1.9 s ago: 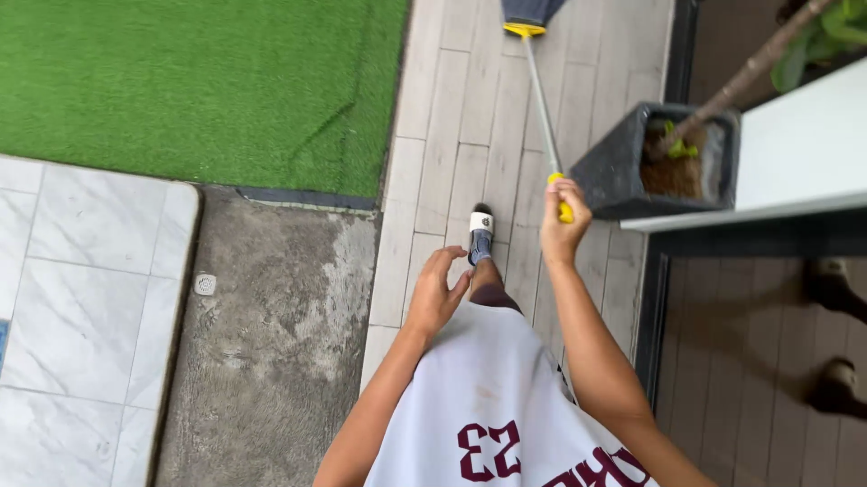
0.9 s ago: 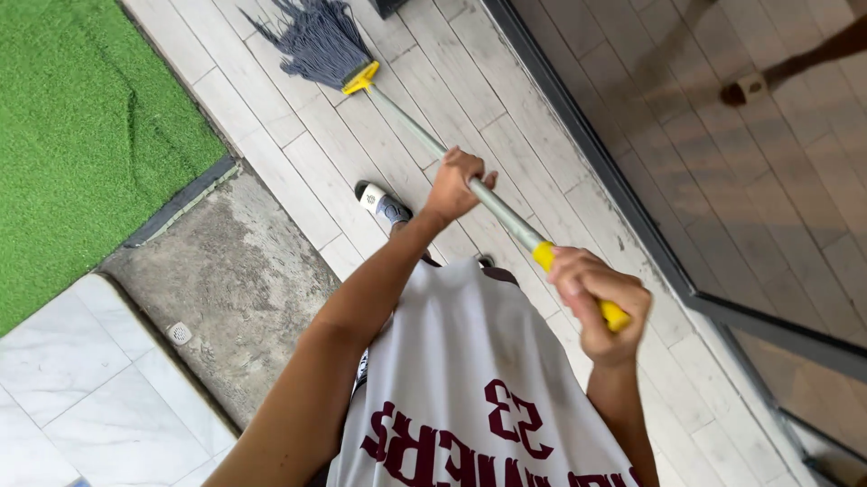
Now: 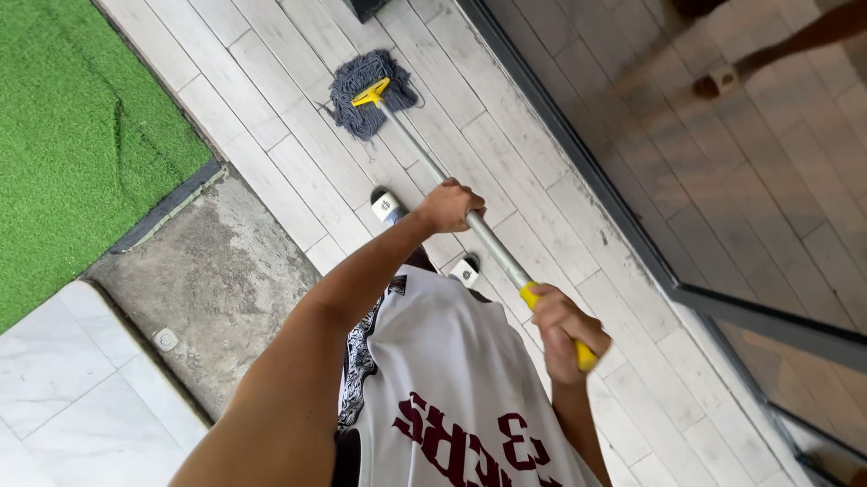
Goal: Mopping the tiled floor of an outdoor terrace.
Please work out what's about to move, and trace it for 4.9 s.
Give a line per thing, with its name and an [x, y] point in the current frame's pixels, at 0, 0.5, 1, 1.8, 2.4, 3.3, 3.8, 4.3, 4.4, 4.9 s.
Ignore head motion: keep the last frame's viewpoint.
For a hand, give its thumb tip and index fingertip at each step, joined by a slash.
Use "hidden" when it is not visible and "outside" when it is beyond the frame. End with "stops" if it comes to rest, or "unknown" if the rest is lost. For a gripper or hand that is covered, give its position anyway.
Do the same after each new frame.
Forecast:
string mop with yellow grip: [433, 168] outside outside outside outside outside outside outside outside outside
left hand: [468, 218]/[474, 215] [363, 114]/[346, 73] outside outside outside outside outside outside outside outside
right hand: [554, 322]/[556, 336] [348, 110]/[347, 122] outside outside outside outside outside outside outside outside

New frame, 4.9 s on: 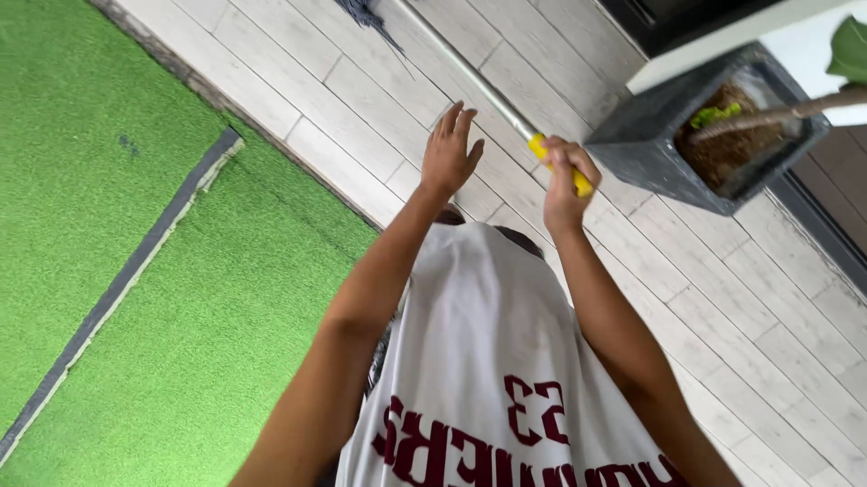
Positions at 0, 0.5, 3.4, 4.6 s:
string mop with yellow grip: [440, 46] outside outside outside
left hand: [480, 145]/[473, 114] [378, 116]/[360, 95] [603, 56]/[607, 50] outside
right hand: [560, 152]/[552, 164] outside unknown

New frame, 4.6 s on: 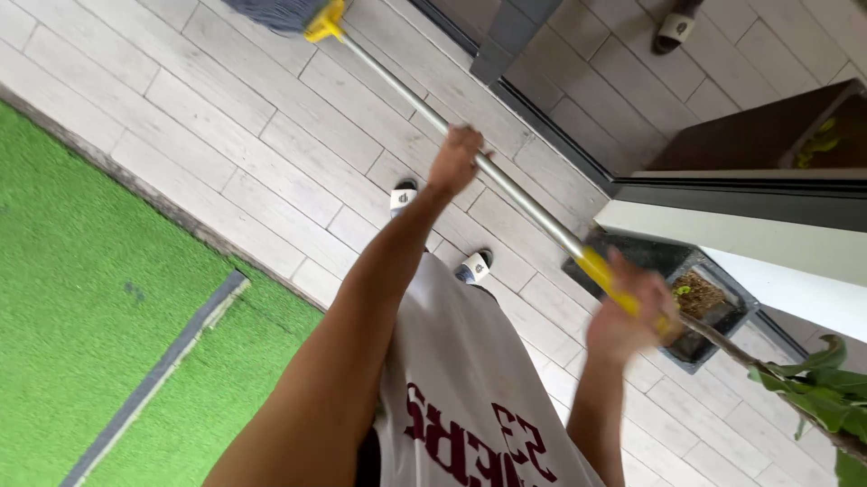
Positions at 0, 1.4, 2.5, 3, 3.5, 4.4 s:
string mop with yellow grip: [427, 114] outside outside [286, 56] [295, 93] [25, 16]
left hand: [493, 153]/[481, 146] [256, 38]/outside outside outside/[354, 4] [503, 103]/[518, 98] [165, 54]/[185, 63]
right hand: [651, 278]/[630, 286] outside outside [365, 115]/[358, 108] [368, 132]/[367, 123] [297, 22]/[282, 17]

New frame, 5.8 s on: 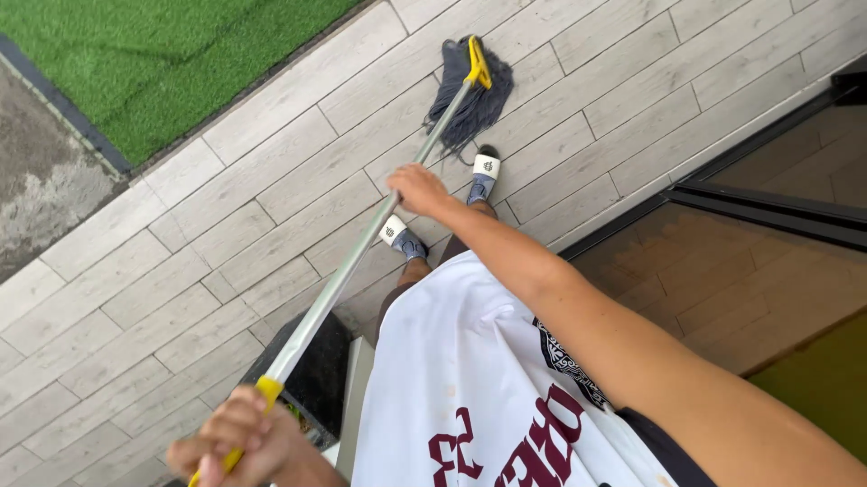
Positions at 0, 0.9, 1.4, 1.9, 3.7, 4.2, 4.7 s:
string mop with yellow grip: [410, 172] outside [298, 199] [333, 192] [152, 274] [131, 208] [286, 46]
left hand: [237, 416]/[246, 419] [451, 50]/[454, 80] unknown
right hand: [400, 200]/[396, 191] [537, 118]/[556, 90] [245, 243]/[237, 239] [313, 225]/[310, 222] [112, 333]/[112, 329] [205, 232]/[198, 228] [349, 68]/[343, 33]

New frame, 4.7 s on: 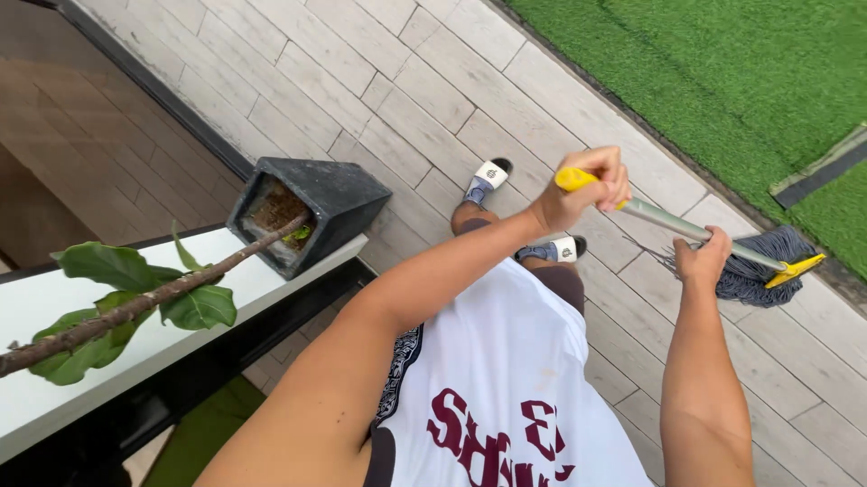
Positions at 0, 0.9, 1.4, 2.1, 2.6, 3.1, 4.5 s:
string mop with yellow grip: [713, 239] [702, 200] [611, 109] outside outside outside [808, 353]
left hand: [610, 189]/[597, 187] [492, 44]/[480, 65] unknown
right hand: [674, 238]/[708, 226] [621, 185]/[651, 178] [541, 70]/[546, 71] [841, 286]/outside outside outside [647, 259]/[676, 234]

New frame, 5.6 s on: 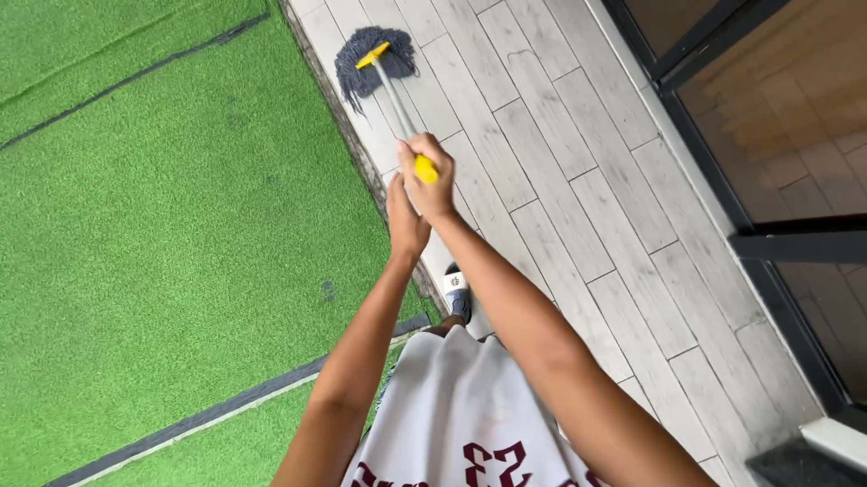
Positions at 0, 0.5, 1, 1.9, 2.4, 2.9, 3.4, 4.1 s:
string mop with yellow grip: [396, 101] [481, 207] [620, 430] [585, 203] [463, 44] [578, 212] [707, 453] [664, 215]
left hand: [431, 198]/[405, 171] [505, 264]/[500, 232] [629, 484]/[631, 472] [530, 235]/[528, 198] [464, 206]/[448, 177] [581, 246]/[577, 235] outside [659, 266]/[659, 245]
right hand: [406, 147]/[409, 152] [573, 322]/[565, 323] outside [641, 305]/[634, 316] [483, 116]/[486, 120] [718, 378]/[707, 379] outside [774, 365]/[764, 374]

